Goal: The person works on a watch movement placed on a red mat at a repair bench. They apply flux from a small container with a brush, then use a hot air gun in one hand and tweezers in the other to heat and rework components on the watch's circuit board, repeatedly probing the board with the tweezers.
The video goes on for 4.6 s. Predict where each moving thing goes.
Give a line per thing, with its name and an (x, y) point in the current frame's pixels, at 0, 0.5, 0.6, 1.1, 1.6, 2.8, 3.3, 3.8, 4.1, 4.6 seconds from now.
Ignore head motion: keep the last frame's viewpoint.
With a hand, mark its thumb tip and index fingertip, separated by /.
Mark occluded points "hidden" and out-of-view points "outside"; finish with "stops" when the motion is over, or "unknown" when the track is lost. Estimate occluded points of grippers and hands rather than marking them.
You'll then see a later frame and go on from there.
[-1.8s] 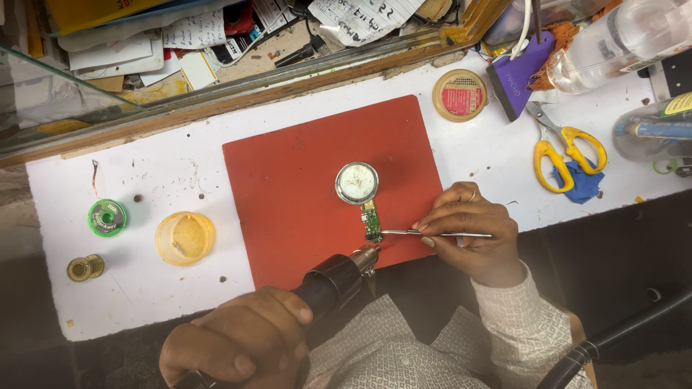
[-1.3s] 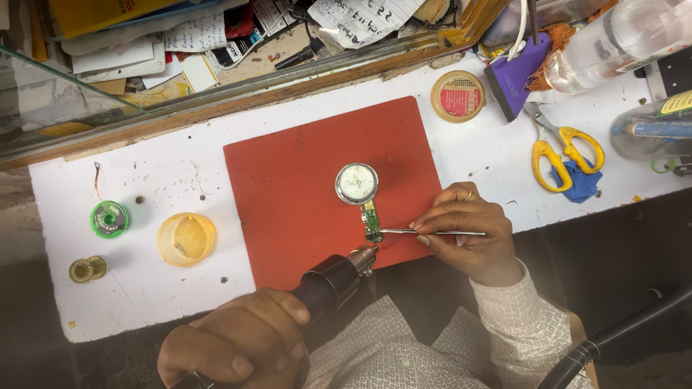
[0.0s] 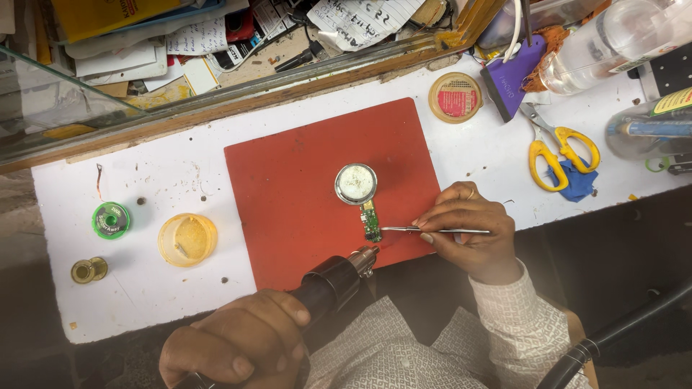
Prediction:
metal tweezers: (435, 230) (434, 244) (434, 244) (433, 244) (433, 244) (437, 239) stops
left hand: (187, 386)/(237, 366) outside/(234, 371) outside/(236, 371) outside/(236, 371) (190, 388)/(237, 369) (232, 379)/(236, 350) (226, 382)/(237, 350) (225, 379)/(237, 351) (238, 374)/(237, 352) (227, 380)/(238, 352)
right hand: (421, 235)/(425, 229) (422, 244)/(425, 242) (422, 245)/(425, 244) (422, 245)/(424, 245) (422, 244)/(423, 244) (428, 240)/(427, 233) stops

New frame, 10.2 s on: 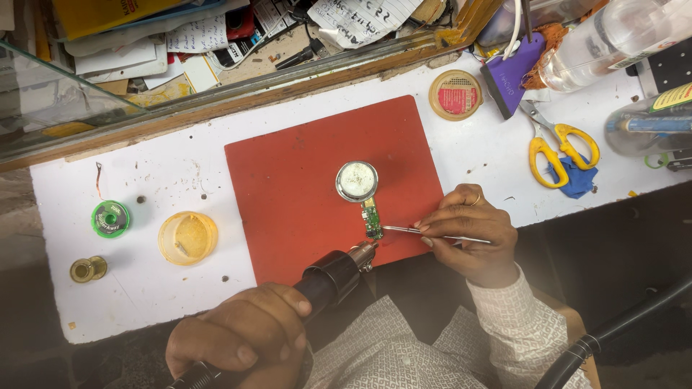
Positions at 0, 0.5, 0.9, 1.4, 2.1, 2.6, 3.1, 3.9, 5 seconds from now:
metal tweezers: (437, 234) (435, 239) (435, 239) (435, 239) (435, 239) (438, 236) (439, 237) (511, 238) (429, 228)
left hand: (218, 378)/(239, 352) (223, 377)/(238, 352) (221, 379)/(237, 353) (216, 380)/(237, 354) (226, 374)/(237, 351) (225, 374)/(242, 337) (224, 373)/(244, 336) (191, 384)/(235, 328) (227, 373)/(241, 333)
right hand: (425, 236)/(426, 231) (424, 239)/(426, 235) (423, 239)/(425, 237) (421, 238)/(424, 236) (422, 238)/(424, 236) (430, 236)/(428, 232) (430, 234)/(429, 232) (489, 232)/(502, 228) (421, 232)/(421, 226)

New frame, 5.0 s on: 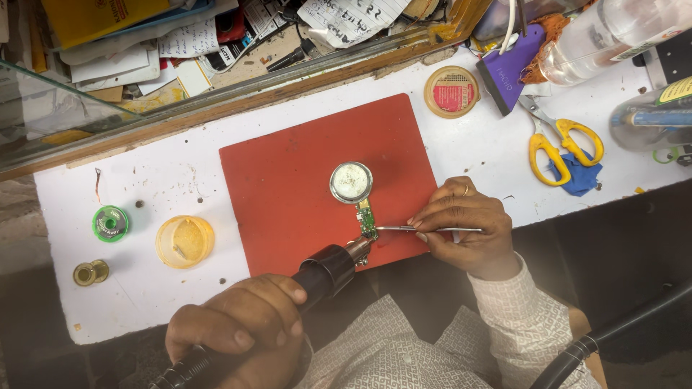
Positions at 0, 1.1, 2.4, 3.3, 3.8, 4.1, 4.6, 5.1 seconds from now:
metal tweezers: (429, 229) (430, 236) (486, 211) (484, 212) (482, 213) (434, 232) stops
left hand: (222, 378)/(237, 338) (214, 380)/(235, 338) outside/(237, 333) outside/(236, 328) (191, 387)/(235, 330) (217, 376)/(235, 336) stops
right hand: (421, 233)/(421, 228) (427, 238)/(426, 238) (471, 205)/(481, 202) (469, 207)/(478, 205) (467, 209)/(475, 204) (426, 232)/(429, 227) (421, 233)/(420, 230) (423, 235)/(422, 230)

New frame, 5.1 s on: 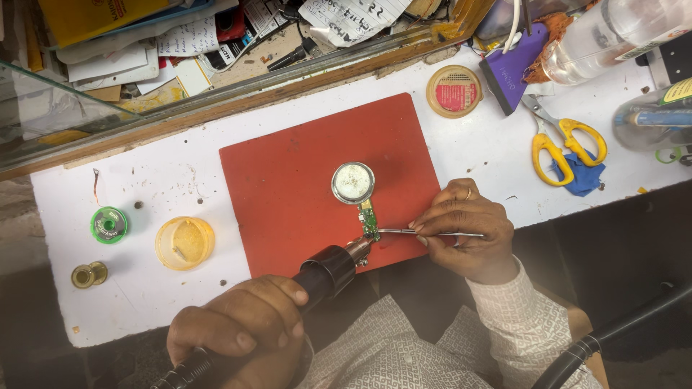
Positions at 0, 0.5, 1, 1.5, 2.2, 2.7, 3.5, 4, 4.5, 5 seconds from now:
metal tweezers: (430, 232) (434, 231) (442, 231) (450, 255) (436, 257) (433, 256) (433, 256) (438, 254) (460, 259) (464, 258)
left hand: (219, 380)/(238, 340) (217, 380)/(237, 341) (218, 369)/(237, 340) (217, 377)/(236, 344) outside/(244, 341) outside/(241, 345) (224, 388)/(240, 348) (225, 388)/(228, 358) outside/(244, 346) outside/(251, 325)
right hand: (425, 236)/(423, 231) (426, 230)/(426, 228) (430, 227)/(435, 228) (435, 250)/(442, 248) (428, 258)/(432, 255) (426, 257)/(428, 254) (425, 257)/(426, 252) (430, 256)/(434, 252) (449, 255)/(457, 255) (455, 255)/(463, 255)

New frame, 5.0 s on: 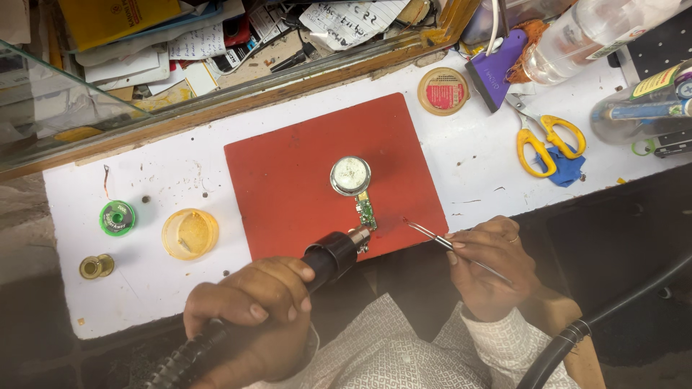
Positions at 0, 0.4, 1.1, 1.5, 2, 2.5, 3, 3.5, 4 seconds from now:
black hot air gun: (317, 265) (298, 295) outside outside outside (182, 353) (172, 366) (202, 354) (292, 308)
metal tweezers: (457, 251) (451, 258) (225, 227) (231, 220) (295, 211) (335, 225) (232, 217) (375, 213) (427, 222)
left hand: outside/(254, 311) outside/(239, 346) outside outside outside outside outside outside outside
right hand: (448, 248)/(456, 247) (441, 255)/(449, 251) (206, 231)/(201, 226) (229, 218)/(222, 215) (302, 222)/(300, 204) (336, 233)/(331, 224) (223, 219)/(218, 214) (379, 221)/(382, 205) (427, 229)/(428, 222)

